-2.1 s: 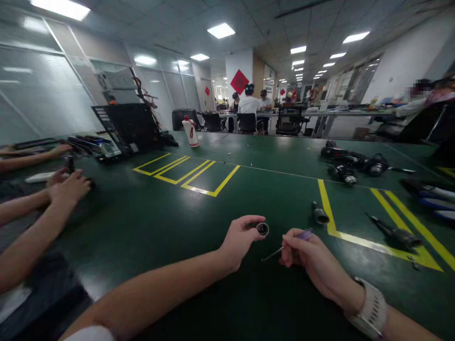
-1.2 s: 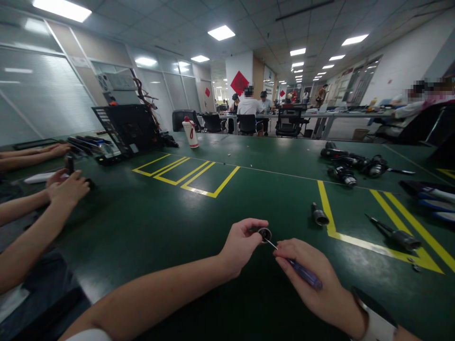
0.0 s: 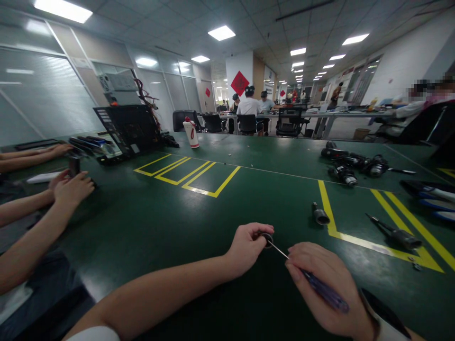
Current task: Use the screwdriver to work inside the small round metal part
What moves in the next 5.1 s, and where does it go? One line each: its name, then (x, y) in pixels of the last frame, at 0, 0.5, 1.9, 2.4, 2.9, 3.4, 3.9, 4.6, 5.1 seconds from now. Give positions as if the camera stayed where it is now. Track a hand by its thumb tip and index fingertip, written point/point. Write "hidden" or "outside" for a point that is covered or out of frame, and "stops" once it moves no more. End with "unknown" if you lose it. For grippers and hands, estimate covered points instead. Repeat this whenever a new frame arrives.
purple-handled screwdriver: (307, 275) (338, 202) (308, 225) (287, 253) (323, 250) (307, 269) (310, 274) (295, 297) (291, 297)
round metal part with shaft: (265, 239) (280, 236) (291, 229) (270, 256) (267, 246) (257, 235) (256, 239) (259, 249) (259, 249)
left hand: (267, 240)/(276, 233) (282, 242)/(293, 230) (291, 240)/(300, 222) (264, 272)/(279, 260) (258, 266)/(276, 259) (257, 246)/(261, 227) (257, 250)/(260, 229) (261, 257)/(262, 240) (262, 257)/(262, 242)
right hand: (294, 272)/(285, 270) (323, 200)/(320, 202) (290, 230)/(292, 222) (282, 272)/(272, 250) (311, 244)/(302, 243) (294, 264)/(291, 282) (297, 270)/(292, 281) (285, 298)/(269, 281) (280, 299)/(262, 283)

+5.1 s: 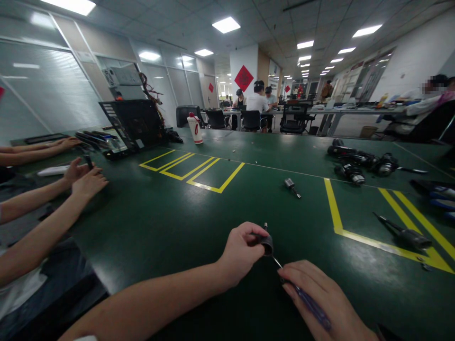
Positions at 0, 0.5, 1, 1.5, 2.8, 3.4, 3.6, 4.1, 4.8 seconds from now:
purple-handled screwdriver: (300, 291) (312, 263) (309, 266) (310, 300) (313, 302) (312, 258) (315, 263) (323, 280) (311, 269)
left hand: (268, 251)/(269, 237) (262, 241)/(264, 230) (262, 243)/(265, 230) (269, 247)/(272, 232) (268, 249)/(270, 241) (262, 244)/(266, 230) stops
right hand: (289, 292)/(271, 276) (304, 248)/(302, 270) (299, 266)/(299, 283) (301, 298)/(286, 287) (299, 299)/(287, 292) (299, 249)/(295, 264) (300, 254)/(300, 271) (311, 278)/(302, 283) (293, 260)/(296, 280)

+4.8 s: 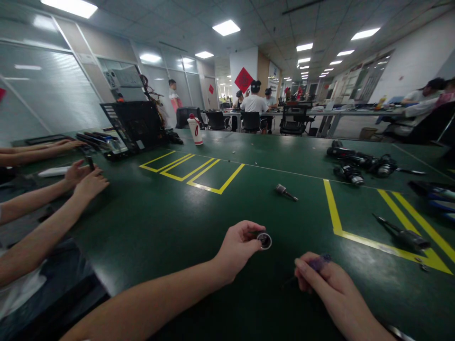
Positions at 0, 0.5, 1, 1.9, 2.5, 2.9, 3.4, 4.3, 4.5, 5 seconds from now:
purple-handled screwdriver: (310, 269) (312, 257) (311, 273) (305, 292) (304, 292) (309, 290) (324, 289) (316, 293) (314, 285) (312, 257)
round metal part with shaft: (263, 240) (263, 240) (266, 244) (266, 250) (266, 250) (261, 229) (305, 215) (347, 220) stops
round metal part with shaft: (284, 191) (284, 191) (284, 191) (284, 191) (284, 191) (284, 191) (284, 191) (284, 191) (278, 191) (276, 215)
left hand: (264, 245)/(266, 230) (263, 244)/(266, 230) (267, 248)/(270, 233) (266, 252)/(272, 242) (264, 250)/(270, 241) (266, 235)/(267, 222) (312, 223)/(311, 208) (288, 195)/(284, 185) (279, 198)/(279, 189) (276, 224)/(281, 214)
right hand: (292, 260)/(295, 280) (306, 249)/(297, 257) (298, 273)/(287, 263) (294, 295)/(281, 277) (293, 295)/(279, 277) (300, 295)/(283, 274) (310, 291)/(297, 280) (304, 296)/(293, 297) (305, 287)/(293, 284) (311, 249)/(292, 249)

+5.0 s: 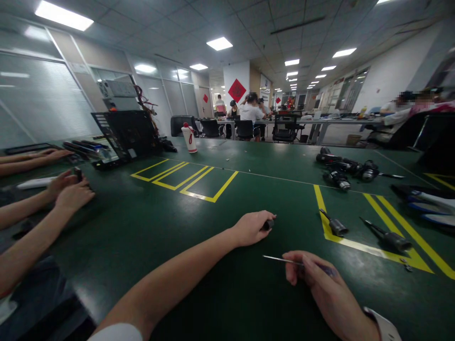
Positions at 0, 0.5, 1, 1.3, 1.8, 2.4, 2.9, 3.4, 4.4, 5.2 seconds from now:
purple-handled screwdriver: (303, 264) (306, 252) (305, 277) (299, 270) (302, 264) (298, 269) (306, 255) (306, 251) (302, 252) (302, 253)
round metal part with shaft: (268, 224) (264, 228) (269, 238) (269, 241) (269, 242) (270, 242) (271, 241) (270, 242) (270, 235) (270, 235)
left hand: (270, 232)/(274, 221) (273, 238)/(269, 230) (278, 249)/(271, 243) (280, 251)/(271, 246) (279, 254)/(272, 247) (281, 252)/(273, 246) (282, 251)/(274, 245) (282, 254)/(273, 246) (278, 243)/(272, 240) (280, 243)/(273, 239)
right hand: (302, 256)/(285, 257) (300, 247)/(293, 249) (295, 277)/(290, 279) (294, 273)/(289, 275) (295, 267)/(288, 263) (290, 272)/(281, 265) (295, 255)/(289, 254) (295, 247)/(289, 253) (291, 250)/(287, 252) (293, 253)/(287, 251)

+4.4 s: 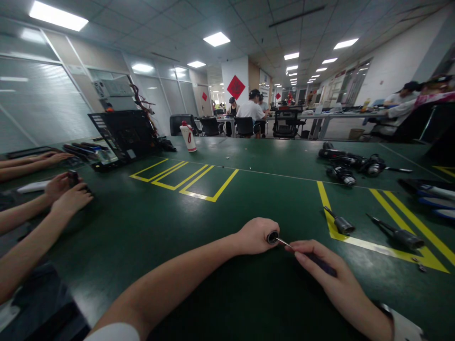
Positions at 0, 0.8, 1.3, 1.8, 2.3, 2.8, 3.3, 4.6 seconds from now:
right hand: (295, 253)/(291, 255) (297, 257)/(291, 254) (298, 253)/(292, 256) (296, 252)/(290, 254) (295, 251)/(290, 255) (300, 243)/(293, 248) (297, 249)/(290, 252) (300, 247)/(292, 254)

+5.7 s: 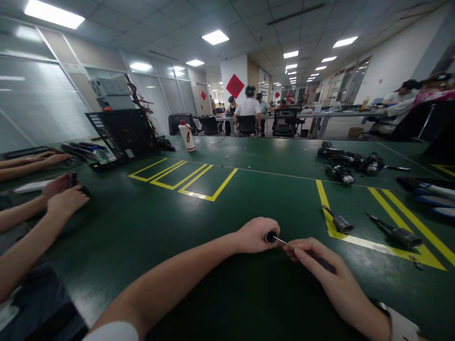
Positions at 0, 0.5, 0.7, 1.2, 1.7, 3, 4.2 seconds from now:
purple-handled screwdriver: (306, 254) (307, 249) (304, 256) (307, 248) (307, 253) (316, 240) (310, 240)
round metal part with shaft: (271, 237) (270, 233) (271, 238) (269, 235) (269, 233) (269, 223) hidden
left hand: (280, 246)/(275, 240) (282, 244)/(275, 238) (280, 246)/(275, 241) (282, 246)/(275, 240) (283, 244)/(275, 237) (279, 232)/(273, 222) (278, 240)/(286, 233)
right hand: (296, 249)/(289, 253) (297, 244)/(289, 247) (294, 254)/(289, 257) (299, 242)/(292, 248) (298, 249)/(290, 249) (309, 234)/(304, 235) (301, 240)/(297, 236)

